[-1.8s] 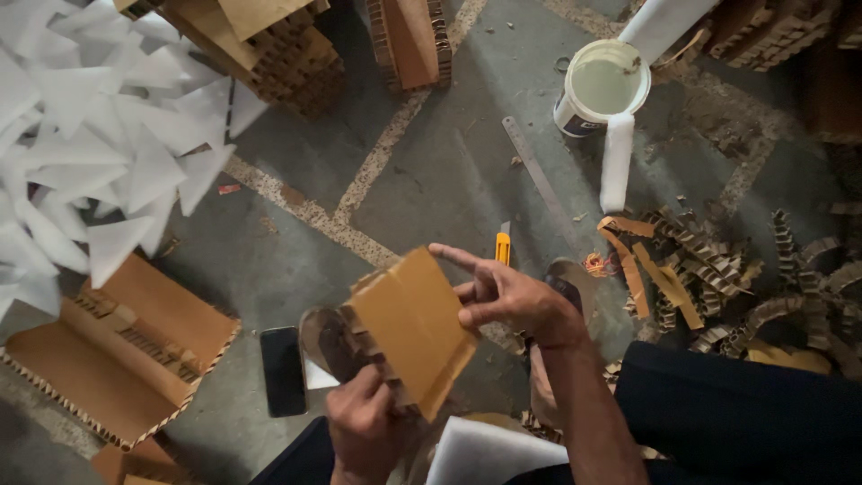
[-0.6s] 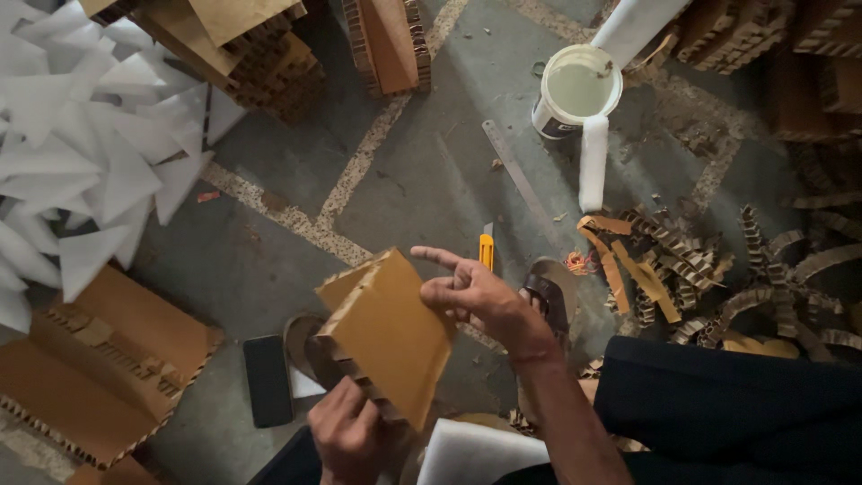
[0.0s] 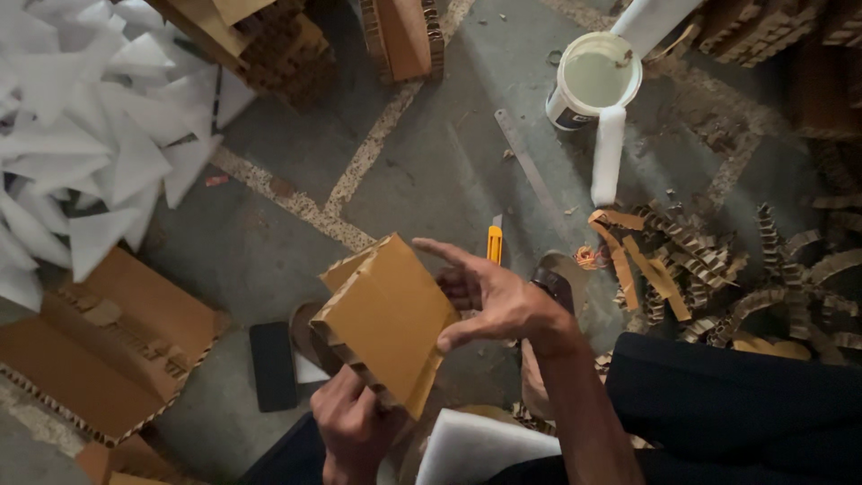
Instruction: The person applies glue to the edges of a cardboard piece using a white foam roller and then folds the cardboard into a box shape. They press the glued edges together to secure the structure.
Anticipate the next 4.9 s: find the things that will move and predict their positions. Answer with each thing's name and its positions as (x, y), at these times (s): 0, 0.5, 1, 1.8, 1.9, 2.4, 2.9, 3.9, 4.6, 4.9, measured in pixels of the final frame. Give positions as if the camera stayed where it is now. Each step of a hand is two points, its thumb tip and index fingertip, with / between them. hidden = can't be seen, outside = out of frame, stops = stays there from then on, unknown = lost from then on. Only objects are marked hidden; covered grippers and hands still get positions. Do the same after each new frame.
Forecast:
folded brown honeycomb cardboard corner piece: (385, 323) (388, 323) (401, 305) (394, 298) (391, 295) (392, 300) (391, 303) (406, 305) stops
left hand: (403, 379)/(389, 369) (405, 381)/(390, 374) (412, 364)/(397, 358) (415, 361)/(395, 357) (410, 360)/(395, 352) (418, 360)/(394, 347) (401, 358)/(396, 343) (407, 370)/(397, 364) (410, 369)/(402, 359) (426, 360)/(409, 349)
right hand: (443, 349)/(416, 243) (461, 325)/(421, 245) (432, 369)/(421, 228) (418, 375)/(433, 228) (416, 374)/(428, 227) (420, 379)/(431, 224) (440, 342)/(430, 227) (453, 313)/(436, 218) (446, 271)/(443, 220) (430, 249)/(426, 209)

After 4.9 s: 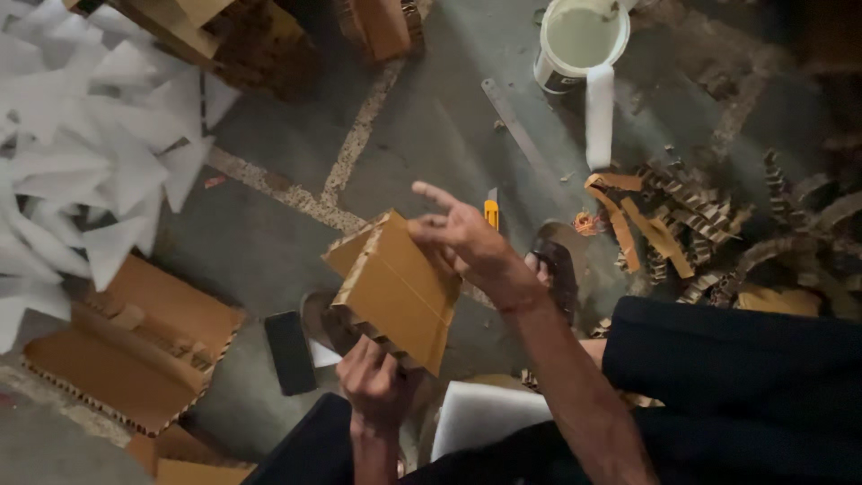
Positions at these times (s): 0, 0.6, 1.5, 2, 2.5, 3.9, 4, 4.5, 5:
folded brown honeycomb cardboard corner piece: (395, 290) (392, 285) (368, 292) (381, 309) (406, 334) (410, 318) (424, 319) (473, 318) (472, 312)
left hand: (420, 344)/(403, 334) (415, 343)/(402, 327) (401, 343)/(378, 330) (455, 386)/(429, 360) (461, 394)/(430, 371) (404, 361)/(393, 347) (401, 348)/(390, 332) (420, 315)/(409, 289) (412, 314)/(400, 285)
right hand: (415, 234)/(413, 192) (415, 236)/(415, 189) (482, 285)/(469, 187) (474, 251)/(462, 198) (454, 246)/(438, 226) (465, 279)/(447, 215) (478, 302)/(456, 204) (508, 355)/(515, 188) (524, 356)/(593, 172)

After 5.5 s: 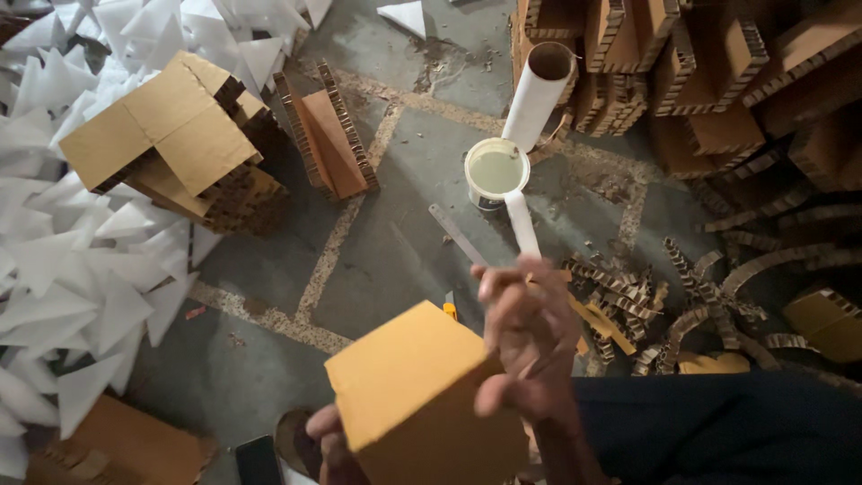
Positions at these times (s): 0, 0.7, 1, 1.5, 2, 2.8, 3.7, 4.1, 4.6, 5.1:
folded brown honeycomb cardboard corner piece: (424, 393) (426, 293) (375, 277) (360, 268) (330, 291) (301, 381) (363, 287) (392, 281) (404, 278) (392, 273)
left hand: (389, 406)/(374, 375) (351, 300)/(363, 258) (310, 299)/(316, 269) (333, 319)/(327, 285) (282, 338)/(290, 292) (275, 366)/(294, 330) (337, 318)/(322, 289) (380, 317)/(335, 282) (402, 314)/(348, 277) (391, 315)/(338, 277)
right hand: (507, 375)/(529, 249) (485, 326)/(474, 294) (416, 322)/(409, 303) (346, 315)/(344, 293) (362, 319)/(367, 303) (357, 368)/(363, 338) (427, 277)/(422, 271) (431, 299)/(432, 299) (428, 301)/(431, 296) (451, 265)/(436, 277)

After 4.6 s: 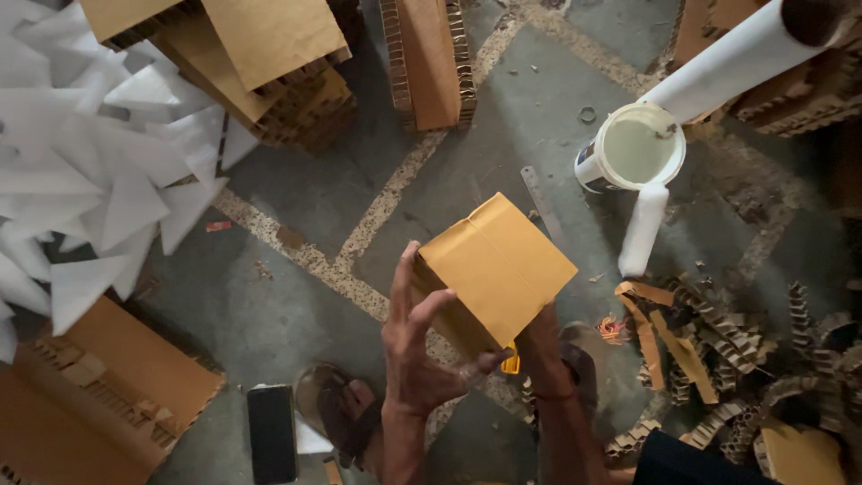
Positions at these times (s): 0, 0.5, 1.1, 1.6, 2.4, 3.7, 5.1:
folded brown honeycomb cardboard corner piece: (493, 273) (487, 270) (525, 278) (521, 296) (558, 273) (527, 295) (539, 284)
left hand: (506, 348)/(448, 286) (489, 344)/(427, 272) (494, 363)/(451, 269) (463, 305)/(448, 252) (490, 318)/(480, 289) (505, 390)/(453, 253) (476, 289)/(469, 321)
right hand: (501, 295)/(503, 285) (560, 275)/(527, 275) (579, 305)/(547, 279) (553, 317)/(538, 273) (585, 283)/(574, 268) (566, 299)/(545, 274) (578, 309)/(564, 279)

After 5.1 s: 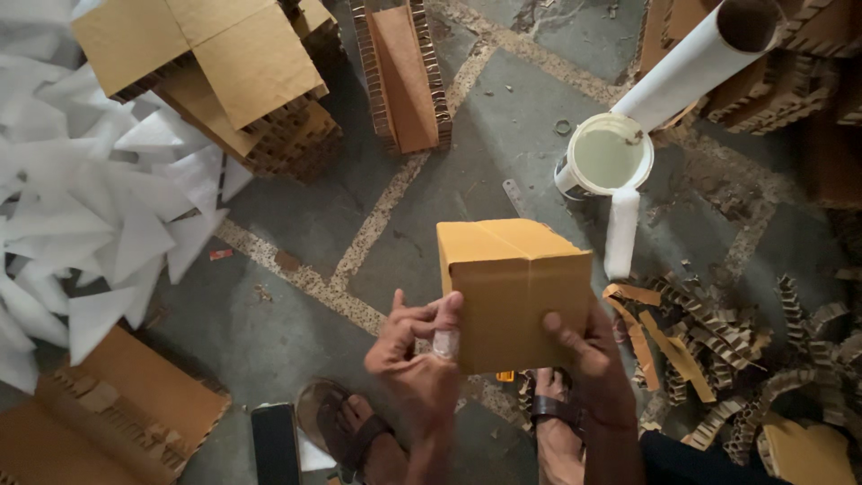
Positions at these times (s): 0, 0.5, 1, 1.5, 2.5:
folded brown honeycomb cardboard corner piece: (515, 294) (495, 304) (504, 295) (494, 298) (464, 222)
left hand: (452, 301)/(449, 332) (423, 291)/(422, 293) (474, 384)/(424, 269) (488, 388)/(396, 253) (439, 265)/(384, 251)
right hand: (555, 315)/(543, 288) (547, 309)/(534, 281) (553, 295)/(535, 273) (553, 260)/(532, 273) (437, 300)/(464, 292)

